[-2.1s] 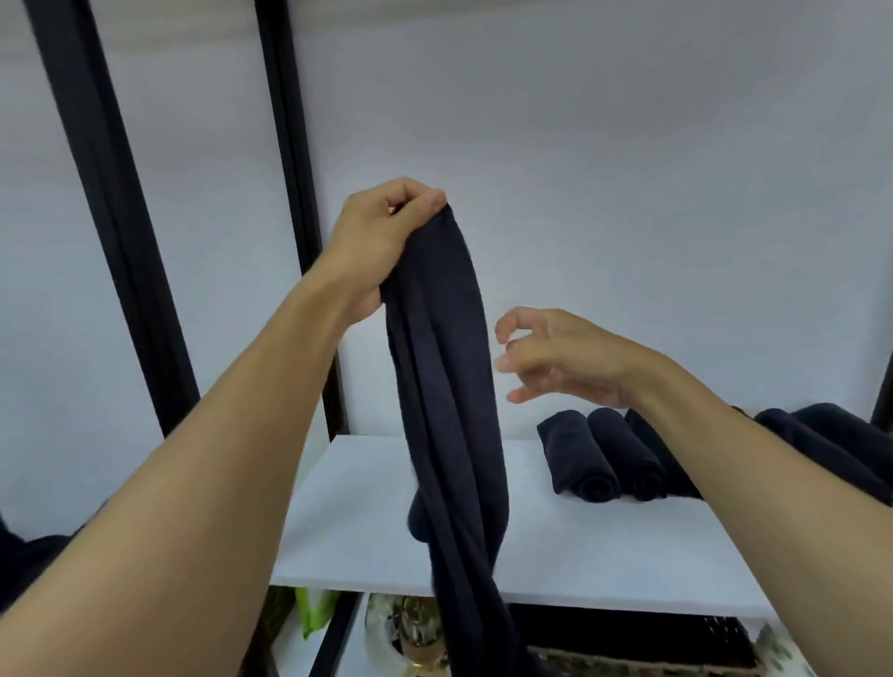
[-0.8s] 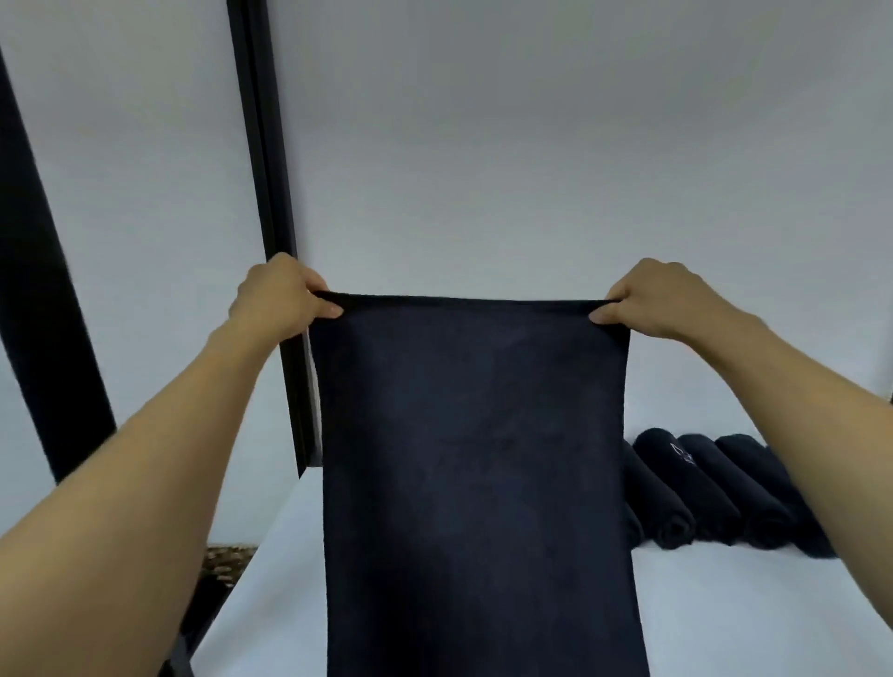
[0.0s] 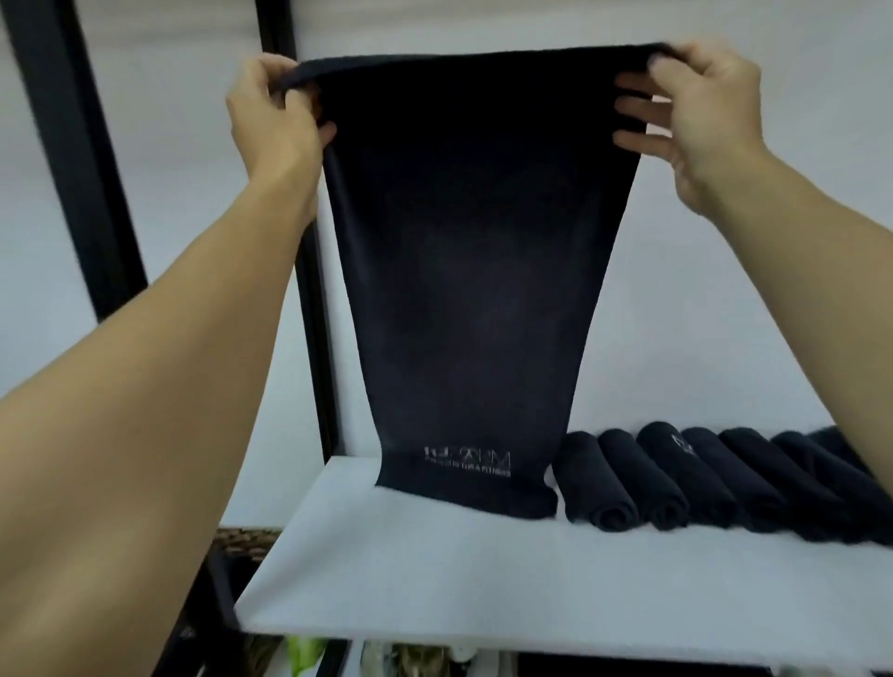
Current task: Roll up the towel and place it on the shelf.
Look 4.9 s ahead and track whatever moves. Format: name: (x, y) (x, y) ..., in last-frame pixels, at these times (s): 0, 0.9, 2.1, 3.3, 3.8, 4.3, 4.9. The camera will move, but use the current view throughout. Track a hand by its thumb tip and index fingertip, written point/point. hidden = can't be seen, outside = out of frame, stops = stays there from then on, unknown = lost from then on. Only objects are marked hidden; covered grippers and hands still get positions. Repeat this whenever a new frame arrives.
navy towel with white logo: (472, 272) (467, 521) (462, 587) (456, 424) (450, 426) (452, 597) (468, 585)
left hand: (292, 107)/(300, 78) (349, 400)/(347, 397) (363, 651)/(342, 620) (364, 345)/(366, 340) (342, 407)/(345, 405) (320, 663)/(325, 666) (393, 492)/(379, 492)
right hand: (658, 64)/(638, 54) (589, 392)/(573, 395) (587, 638)/(595, 600) (537, 333)/(537, 332) (567, 392)/(570, 392) (587, 641)/(595, 654) (536, 479)/(522, 482)

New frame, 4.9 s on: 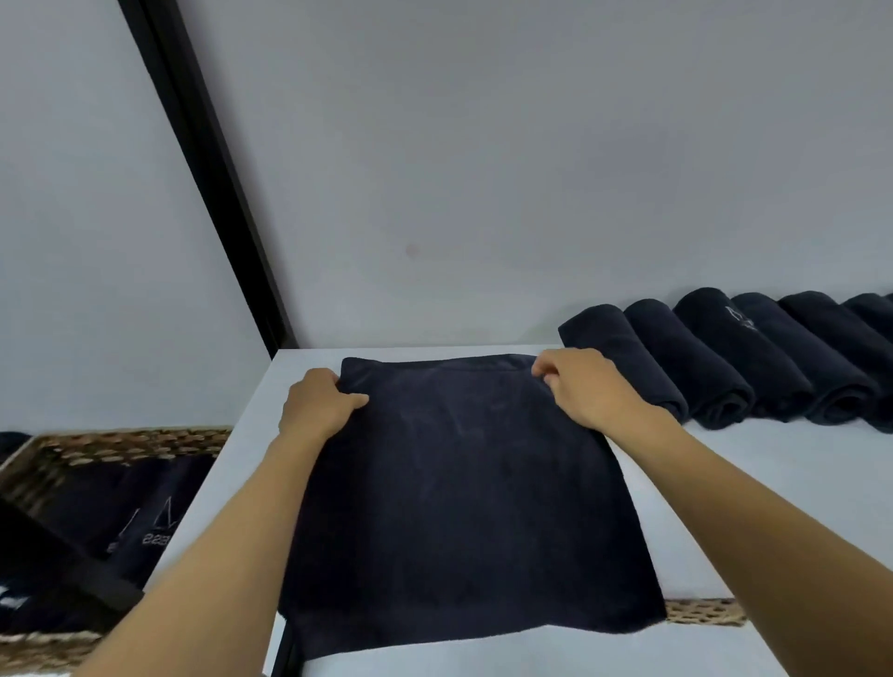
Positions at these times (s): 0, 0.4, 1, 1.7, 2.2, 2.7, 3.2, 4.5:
navy towel with white logo: (467, 500) (472, 499) (463, 497) (455, 492) (431, 488) (427, 495) (441, 425) (421, 451)
left hand: (364, 395)/(345, 395) (358, 386)/(345, 376) (343, 341)/(338, 350) (360, 374)/(349, 350) (358, 650)/(340, 555) (262, 642)/(291, 599) (312, 353)/(313, 368) (289, 451)/(312, 435)
right hand: (552, 371)/(532, 374) (521, 383)/(536, 375) (544, 367)/(562, 360) (513, 365)/(507, 343) (528, 621)/(528, 529) (629, 625)/(576, 579) (550, 354)/(548, 334) (496, 425)/(524, 430)

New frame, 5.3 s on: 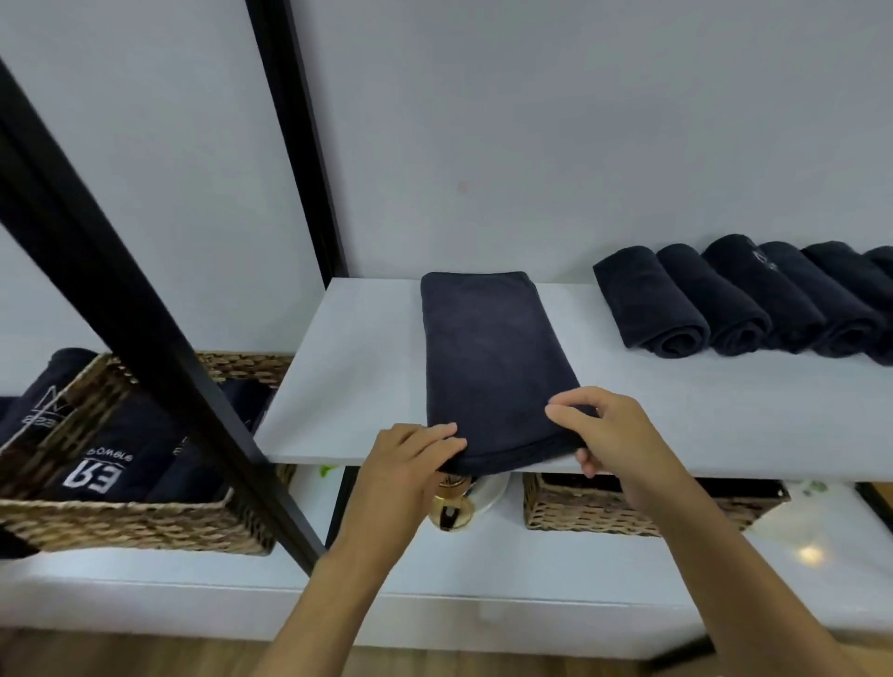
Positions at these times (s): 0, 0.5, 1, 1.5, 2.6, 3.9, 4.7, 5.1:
navy towel with white logo: (493, 370) (493, 365) (496, 357) (497, 353) (490, 355) (516, 350) (518, 339) (512, 350)
left hand: (438, 487)/(461, 447) (450, 419)/(461, 420) (445, 397)/(451, 403) (441, 386)/(441, 406) (442, 381)/(425, 378) (483, 380)/(482, 362) (490, 360)/(487, 335) (498, 333)/(489, 354)
right hand: (553, 408)/(546, 403) (521, 465)/(511, 430) (546, 406)/(534, 393) (565, 423)/(546, 394) (551, 427)/(537, 399) (542, 365)/(538, 364) (539, 341)/(544, 332) (533, 357)/(538, 339)

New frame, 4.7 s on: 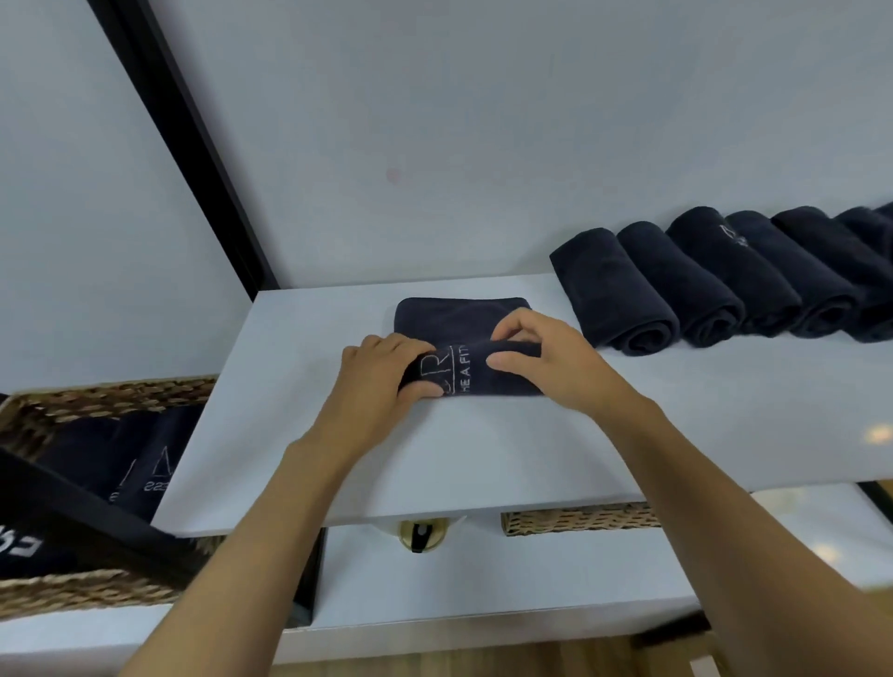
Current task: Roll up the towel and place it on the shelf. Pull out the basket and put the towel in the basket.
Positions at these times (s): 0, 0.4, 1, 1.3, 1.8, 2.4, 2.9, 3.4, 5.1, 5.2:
navy towel with white logo: (466, 355) (459, 369) (465, 349) (463, 333) (476, 324) (556, 285) (561, 291) (565, 300) (675, 415) (675, 415)
left hand: (438, 381)/(433, 351) (442, 351)/(435, 375) (449, 365)/(445, 334) (451, 323)/(440, 319) (486, 316)/(455, 310) (569, 301)/(537, 268) (553, 348)/(545, 307) (567, 356)/(557, 331) (599, 512)/(589, 525) (606, 516)/(595, 533)
right hand: (489, 357)/(494, 346) (482, 380)/(488, 355) (476, 365)/(483, 333) (475, 332)/(481, 324) (487, 310)/(508, 349) (587, 300)/(581, 303) (575, 327)/(571, 311) (589, 353)/(571, 308) (668, 525)/(658, 519) (678, 531)/(668, 526)

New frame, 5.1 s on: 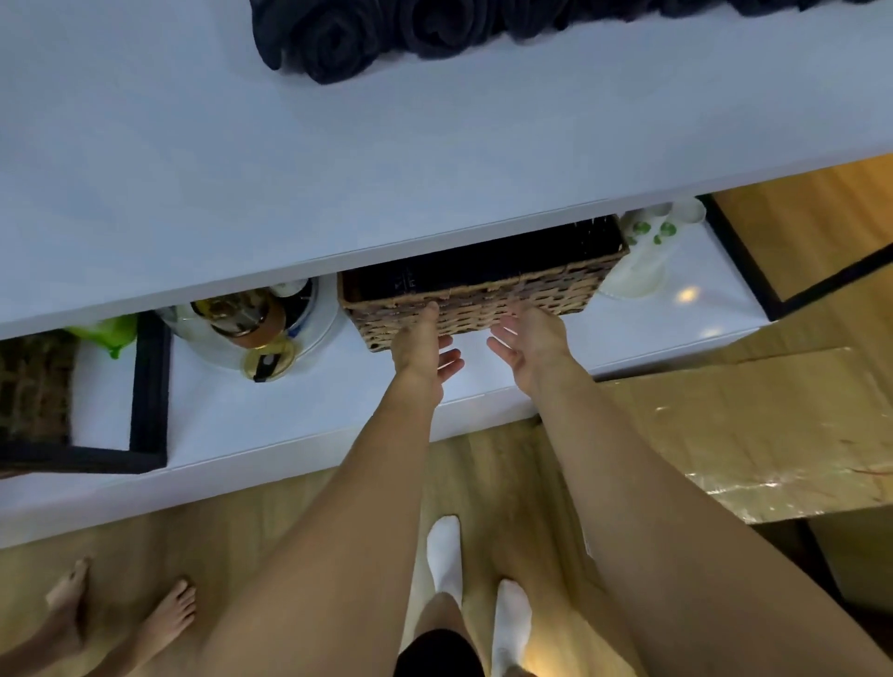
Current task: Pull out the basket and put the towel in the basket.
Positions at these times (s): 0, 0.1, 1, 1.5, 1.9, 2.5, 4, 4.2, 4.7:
wicker basket of towels: (481, 286) (481, 286) (486, 299) (519, 478) outside hidden outside outside outside
left hand: (437, 305)/(436, 323) (443, 308)/(441, 329) (417, 329)/(429, 328) (455, 609)/(452, 577) outside unknown
right hand: (509, 307)/(504, 303) (518, 311)/(513, 309) (511, 312)/(521, 312) (620, 525)/(618, 485) outside/(668, 663) unknown

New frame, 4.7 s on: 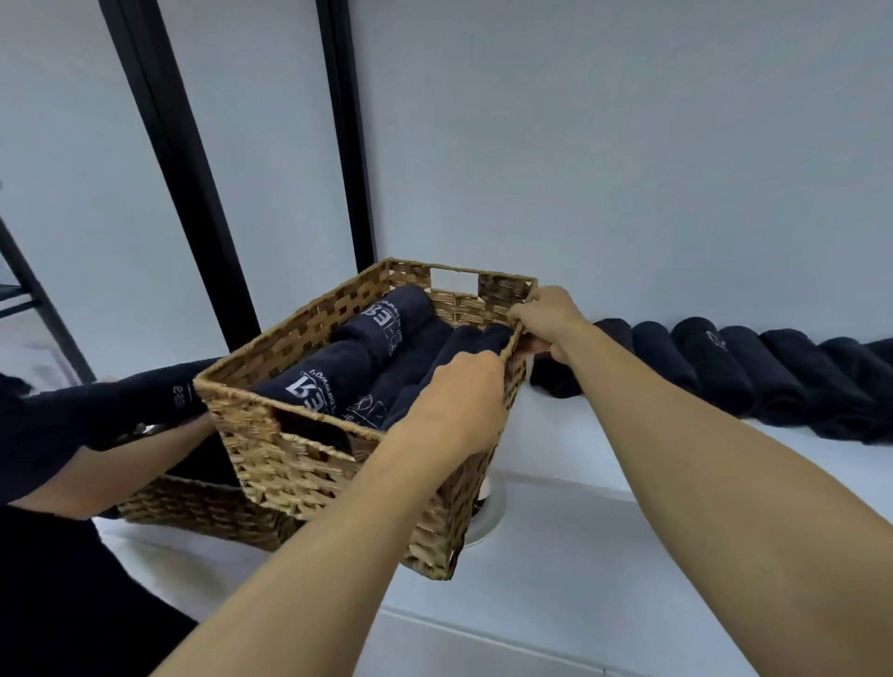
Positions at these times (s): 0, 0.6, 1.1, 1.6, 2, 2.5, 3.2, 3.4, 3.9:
navy towel with white logo: (558, 374) (558, 374) (565, 352) (585, 238) (462, 252) (434, 297) (423, 316) stops
wicker basket of towels: (377, 405) (410, 367) (422, 352) stops
rolled navy towel: (614, 335) (614, 335) (614, 335) (614, 335) (614, 335) (614, 335) (614, 335) (613, 358) (610, 269)
left hand: (481, 388)/(485, 379) (517, 333)/(515, 318) (568, 348)/(563, 363) (617, 263)/(598, 251) (476, 279)/(461, 273) (447, 327)/(423, 300) (618, 303)/(608, 304) (637, 362)/(611, 366) (626, 278)/(607, 266)
right hand: (512, 322)/(512, 317) (570, 336)/(572, 331) (563, 337)/(575, 348) (586, 238)/(589, 247) (449, 251)/(455, 260) (437, 306)/(443, 311) (626, 310)/(620, 313) (622, 346)/(628, 352) (609, 258)/(609, 267)

